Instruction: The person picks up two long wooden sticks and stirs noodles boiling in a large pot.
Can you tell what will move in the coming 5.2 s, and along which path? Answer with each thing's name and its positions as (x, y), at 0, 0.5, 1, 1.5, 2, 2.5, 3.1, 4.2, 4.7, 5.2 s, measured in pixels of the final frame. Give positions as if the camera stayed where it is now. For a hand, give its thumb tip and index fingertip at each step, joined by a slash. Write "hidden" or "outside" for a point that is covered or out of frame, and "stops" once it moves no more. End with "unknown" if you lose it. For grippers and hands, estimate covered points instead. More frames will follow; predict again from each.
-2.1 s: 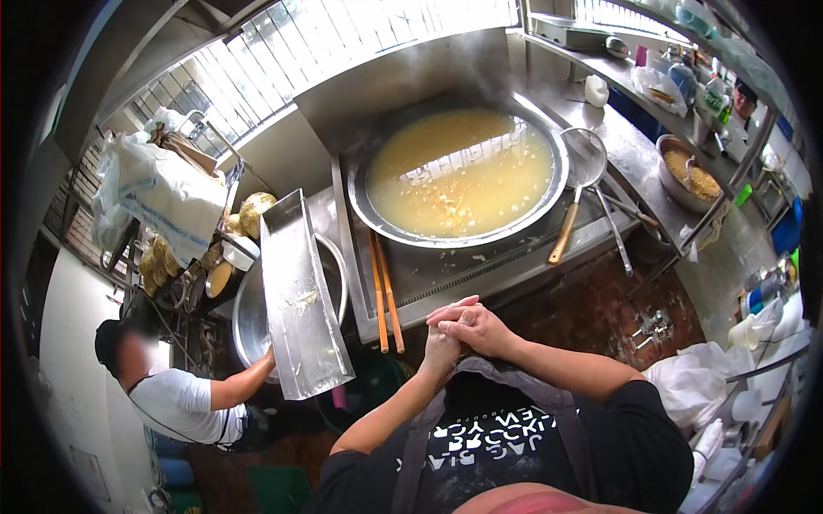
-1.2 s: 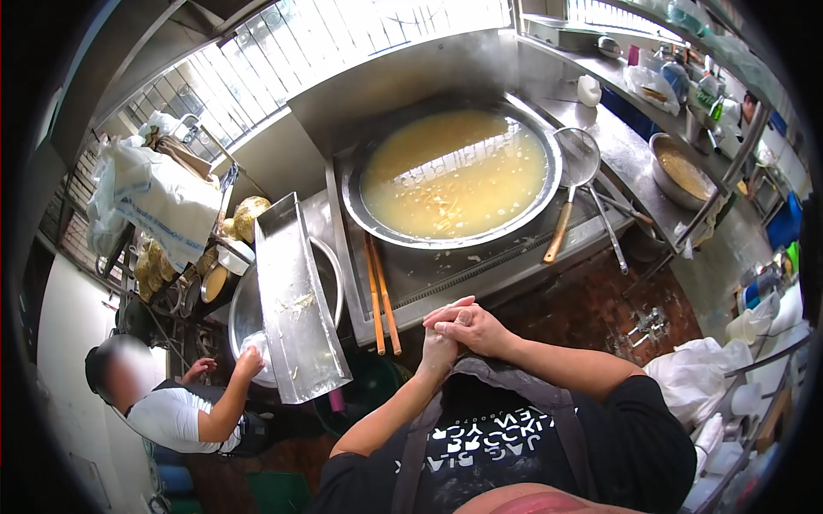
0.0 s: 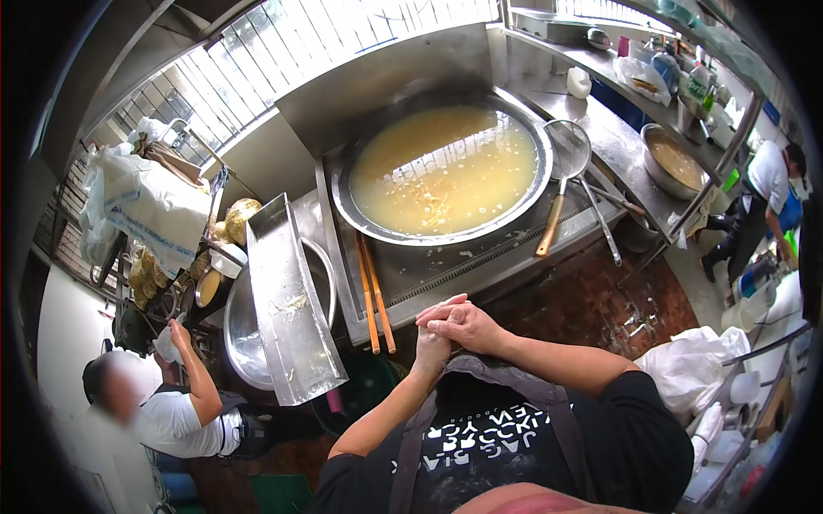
left hand: (452, 310)/(460, 299) (453, 315)/(458, 302) (458, 325)/(458, 301) (459, 316)/(466, 303) (459, 313)/(467, 301) (457, 315)/(463, 303) (457, 316)/(462, 302) (460, 316)/(465, 305) (464, 324)/(466, 311) (460, 327)/(465, 313)
right hand: (434, 325)/(423, 326) (434, 331)/(423, 331) (435, 333)/(425, 334) (440, 333)/(429, 332) (439, 331)/(429, 330) (437, 331)/(427, 331) (437, 330)/(427, 330) (439, 336)/(429, 336) stops

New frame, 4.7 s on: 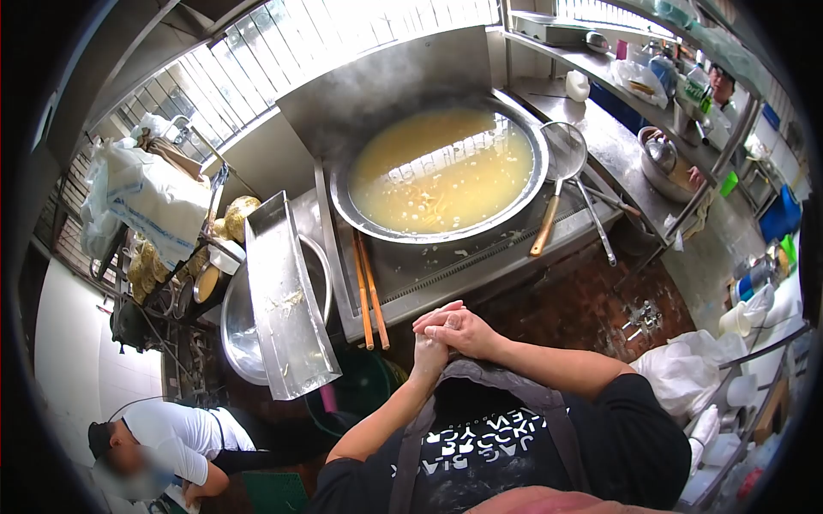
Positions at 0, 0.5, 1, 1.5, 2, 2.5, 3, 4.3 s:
left hand: (454, 317)/(457, 305) (450, 319)/(455, 306) (451, 322)/(456, 309) (452, 322)/(456, 310) (458, 326)/(459, 314) (452, 325)/(456, 313) (452, 322)/(457, 311) (433, 305)/(442, 291)

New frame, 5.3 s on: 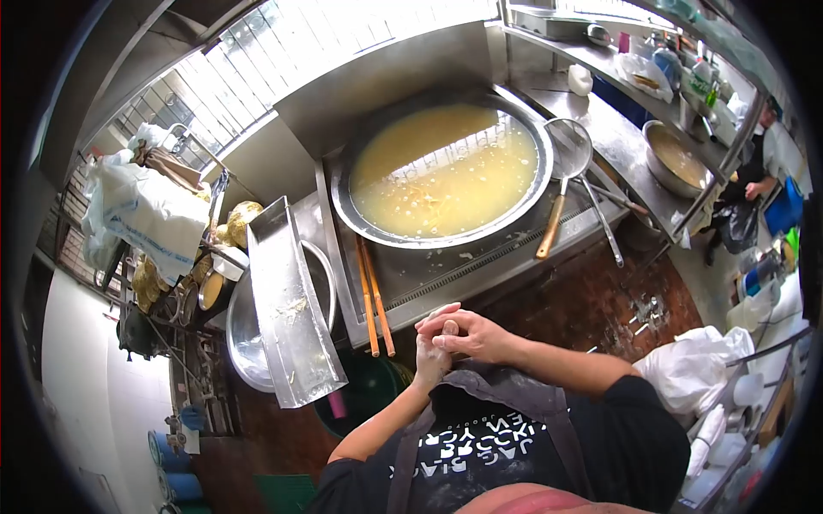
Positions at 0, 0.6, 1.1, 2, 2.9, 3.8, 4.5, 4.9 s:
right hand: (436, 342)/(424, 334) (441, 337)/(431, 333) (437, 338)/(429, 337) (435, 332)/(426, 334) (437, 328)/(430, 328) (444, 336)/(437, 332) (456, 336)/(451, 332) (453, 341)/(446, 337)

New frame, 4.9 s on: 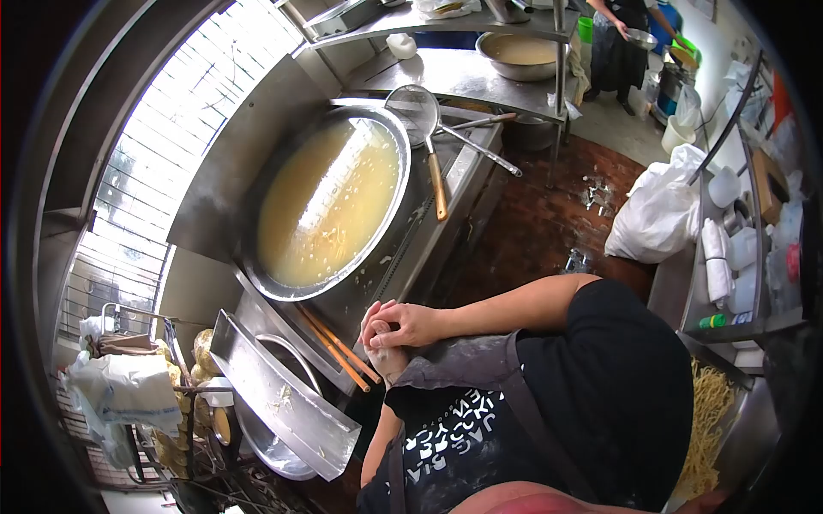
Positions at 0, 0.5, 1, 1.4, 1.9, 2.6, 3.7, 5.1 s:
right hand: (376, 345)/(371, 344) (378, 352)/(373, 350) (380, 354)/(375, 352) (378, 358)/(373, 355) (378, 362)/(373, 359) (378, 363)/(372, 362) (375, 361)/(368, 359) (383, 353)/(378, 350)

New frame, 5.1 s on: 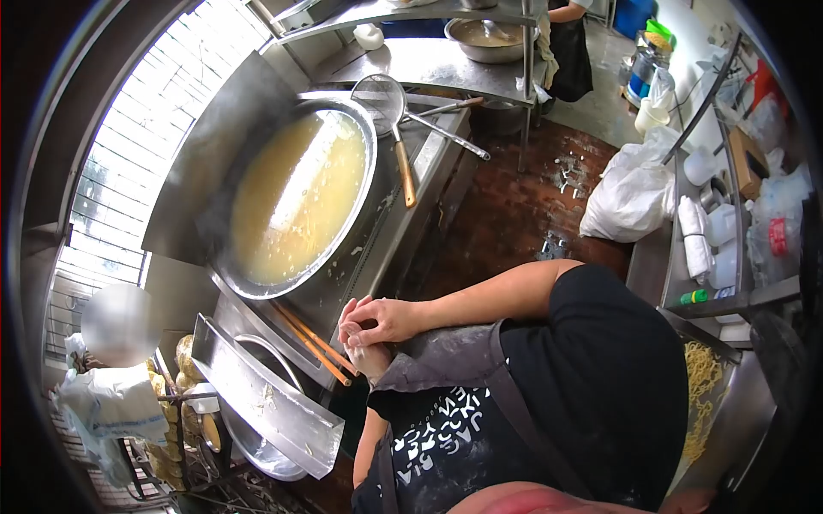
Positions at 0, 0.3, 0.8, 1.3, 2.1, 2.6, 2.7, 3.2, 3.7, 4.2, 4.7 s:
right hand: (353, 343)/(349, 341) (351, 346)/(346, 340) (349, 347)/(342, 344) (347, 348)/(341, 345) (347, 339)/(339, 332) (351, 331)/(345, 328) (352, 330)/(347, 327) (351, 335)/(341, 327) (346, 333)/(319, 314) unknown

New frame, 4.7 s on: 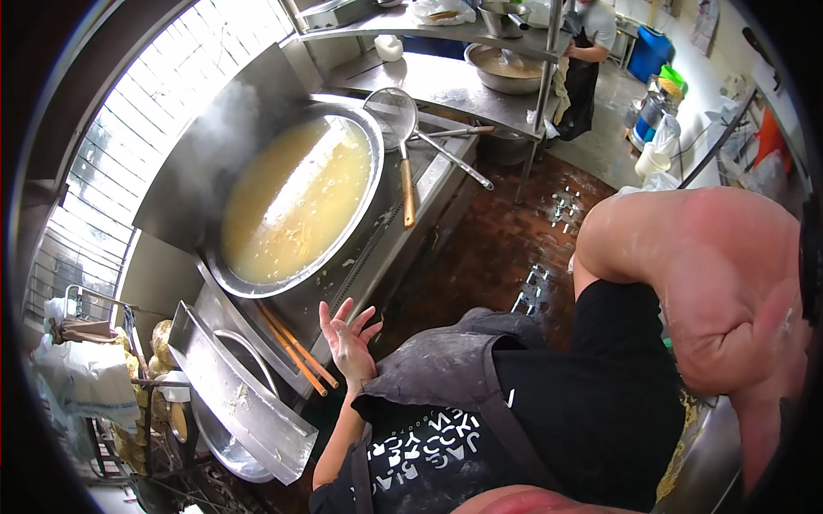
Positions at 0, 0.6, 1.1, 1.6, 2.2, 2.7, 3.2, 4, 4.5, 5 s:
left hand: (332, 321)/(323, 303) (325, 322)/(318, 305) (327, 315)/(325, 294) (340, 315)/(355, 290) (338, 323)/(341, 293) (340, 323)/(329, 295) (343, 321)/(331, 299) (339, 324)/(326, 301) stops
right hand: (783, 307)/(773, 338) (736, 275)/(782, 312) (349, 305)/(346, 263) (334, 345)/(321, 333) (331, 346)/(322, 340) (340, 346)/(327, 339) (340, 343)/(325, 332) stops

